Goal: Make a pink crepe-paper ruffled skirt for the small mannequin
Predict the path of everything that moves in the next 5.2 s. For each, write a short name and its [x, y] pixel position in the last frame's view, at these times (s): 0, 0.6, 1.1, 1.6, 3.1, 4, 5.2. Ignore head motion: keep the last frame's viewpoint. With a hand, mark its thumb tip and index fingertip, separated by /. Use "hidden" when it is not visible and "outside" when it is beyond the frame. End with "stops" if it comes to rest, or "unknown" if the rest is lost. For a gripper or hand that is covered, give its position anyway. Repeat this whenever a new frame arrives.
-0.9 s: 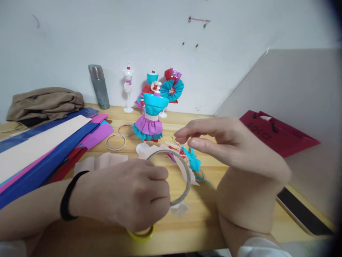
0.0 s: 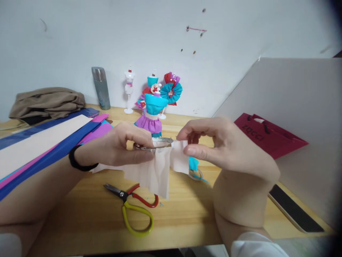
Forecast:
pale pink ruffled crepe-paper strip: [158, 168] [161, 158] [150, 158] [149, 158] [166, 160] [171, 162] [162, 160]
left hand: [152, 156]/[150, 161] [145, 144]/[134, 156] [144, 138]/[145, 149] [148, 136]/[146, 152] [158, 145]/[154, 142] [160, 155]/[154, 152] [154, 148]/[145, 156]
right hand: [177, 146]/[182, 147] [174, 139]/[166, 138] [169, 157]/[168, 158] [166, 155]/[167, 157] [168, 152]/[173, 158] [168, 149]/[167, 154] [165, 147]/[158, 148]

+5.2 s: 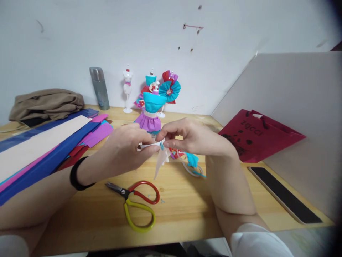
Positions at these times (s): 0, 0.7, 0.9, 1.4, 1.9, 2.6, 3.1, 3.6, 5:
pale pink ruffled crepe-paper strip: [162, 157] [156, 156] [162, 151] [166, 148] [168, 144] [164, 152] [162, 161] [161, 169] [160, 160]
thin roll of double-sided tape: [151, 144] [146, 137] [146, 136] [147, 137] [147, 137] [147, 139] [147, 144] [149, 145] [155, 144]
left hand: [154, 145]/[145, 153] [143, 142]/[131, 149] [143, 142]/[130, 149] [147, 140]/[140, 151] [144, 140]/[141, 150] [151, 143]/[155, 144] [151, 145]/[154, 147] [153, 149]/[164, 137] [153, 147]/[142, 149]
right hand: [164, 144]/[157, 145] [157, 154]/[163, 152] [166, 141]/[168, 149] [164, 137]/[174, 145] [167, 130]/[175, 136] [163, 139]/[167, 143] [163, 150]/[150, 144] [165, 141]/[162, 146] [163, 149]/[175, 151]

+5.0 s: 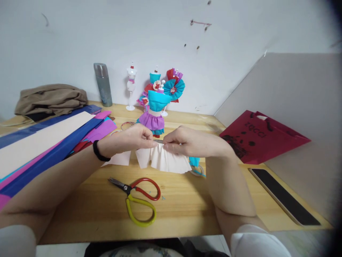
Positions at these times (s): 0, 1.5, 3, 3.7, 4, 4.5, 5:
pale pink ruffled crepe-paper strip: [164, 158] [144, 175] [153, 227] [140, 209] [140, 206] [141, 175] [146, 164]
thin roll of double-sided tape: [159, 143] [151, 157] [156, 190] [173, 179] [180, 174] [192, 166] [192, 166]
small mannequin in teal bodice and purple, teal and red skirt: [155, 113] [156, 116] [138, 139] [140, 135] stops
left hand: [157, 145]/[145, 147] [142, 166]/[131, 168] [150, 222]/[130, 217] [145, 189]/[126, 189] [141, 180]/[125, 183] [129, 162]/[117, 166] [131, 152]/[122, 156]
right hand: [167, 147]/[178, 150] [143, 146]/[147, 142] [135, 162]/[141, 166] [150, 167]/[148, 179] [151, 183]/[147, 187] [161, 172]/[162, 172] [165, 156]/[165, 158]

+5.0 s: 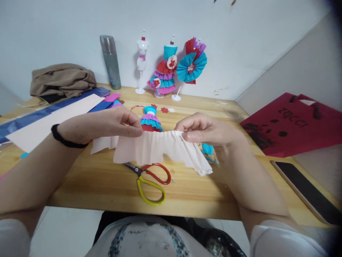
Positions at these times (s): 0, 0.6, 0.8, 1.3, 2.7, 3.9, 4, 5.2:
pale pink ruffled crepe-paper strip: [159, 148] [156, 140] [156, 138] [154, 139] [155, 133] [153, 140] [153, 135] [152, 134]
left hand: [143, 135]/[133, 139] [144, 132]/[131, 131] [141, 131]/[131, 131] [137, 128]/[129, 129] [139, 121]/[133, 125] unknown
right hand: [182, 140]/[180, 143] [168, 130]/[179, 138] [168, 130]/[177, 137] [162, 130]/[175, 135] [170, 125]/[180, 131] [165, 130]/[157, 122] [168, 126]/[157, 122] [166, 125]/[160, 124]

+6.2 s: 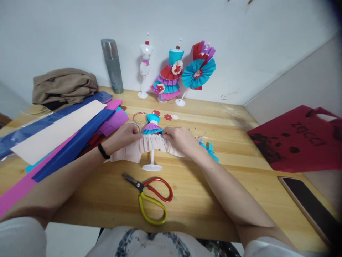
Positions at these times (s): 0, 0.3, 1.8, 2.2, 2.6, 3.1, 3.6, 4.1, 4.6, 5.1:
left hand: [141, 135]/[135, 139] [140, 138]/[133, 141] [135, 132]/[132, 137] [134, 134]/[134, 138] [131, 136]/[135, 135] [133, 135]/[135, 131] [141, 141]/[149, 144] [138, 138]/[141, 135] [141, 138]/[143, 140] [133, 136]/[135, 141]

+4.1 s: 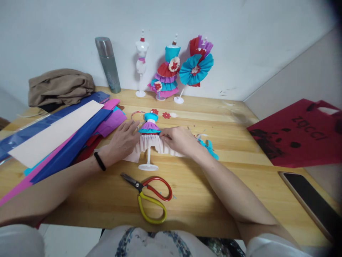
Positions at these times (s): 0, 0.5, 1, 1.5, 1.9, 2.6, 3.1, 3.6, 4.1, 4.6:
pale pink ruffled crepe-paper strip: [153, 143] [151, 144] [150, 144] [149, 144] [149, 144] [149, 149] [148, 154] [146, 149] stops
left hand: [136, 138]/[139, 135] [139, 138]/[141, 140] [131, 136]/[133, 141] unknown
right hand: [165, 137]/[161, 139] [166, 137]/[160, 138] [164, 138]/[158, 140] [163, 139]/[159, 141] [163, 139]/[158, 141] [163, 141]/[158, 142] [160, 144]/[155, 142] [163, 141]/[157, 140] [163, 141]/[154, 140] unknown

